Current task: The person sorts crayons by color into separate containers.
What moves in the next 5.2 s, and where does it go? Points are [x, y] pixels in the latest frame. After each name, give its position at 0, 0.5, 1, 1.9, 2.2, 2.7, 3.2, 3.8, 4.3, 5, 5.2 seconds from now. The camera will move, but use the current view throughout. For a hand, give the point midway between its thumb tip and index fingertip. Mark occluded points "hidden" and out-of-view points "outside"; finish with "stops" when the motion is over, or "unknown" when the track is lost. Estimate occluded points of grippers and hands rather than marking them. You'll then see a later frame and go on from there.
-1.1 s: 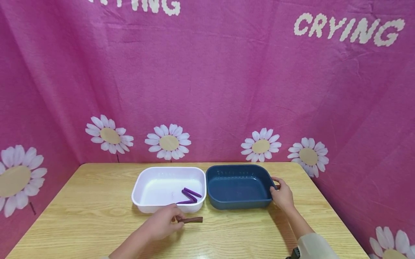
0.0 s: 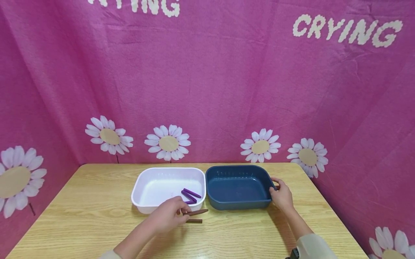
brown crayon: [196, 212] [196, 209] [196, 205] [198, 198] [200, 196] [204, 193] [207, 191] [211, 189] [214, 188] [218, 187] [219, 188]
left hand: [193, 212] [194, 208] [194, 205] [197, 198] [198, 197] [202, 194] [205, 192] [208, 190] [212, 189] [216, 188] [218, 189]

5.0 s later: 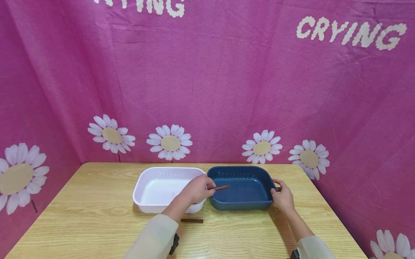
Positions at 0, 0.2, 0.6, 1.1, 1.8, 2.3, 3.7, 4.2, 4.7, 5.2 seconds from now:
left hand: [217, 189] [219, 189] [221, 189] [225, 189] [226, 190] [225, 191] [221, 194] [218, 196] [218, 198] [217, 200]

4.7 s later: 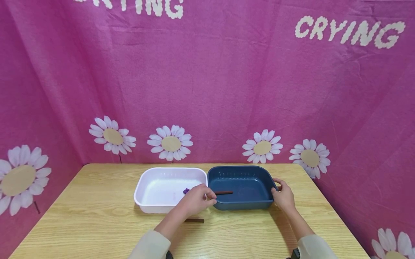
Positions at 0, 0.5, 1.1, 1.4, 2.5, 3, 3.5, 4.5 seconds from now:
left hand: [218, 198] [217, 200] [215, 201] [214, 205] [200, 217] [194, 220] [189, 222] [190, 222]

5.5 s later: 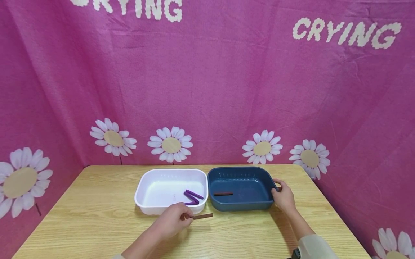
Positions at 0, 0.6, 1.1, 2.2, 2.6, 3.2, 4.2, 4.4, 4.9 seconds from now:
brown crayon: [201, 217] [206, 212] [209, 206] [215, 187] [219, 184] [225, 183] [230, 188] [231, 188] [227, 198]
left hand: [196, 215] [200, 212] [204, 206] [211, 189] [215, 186] [222, 185] [227, 188] [227, 189] [229, 190]

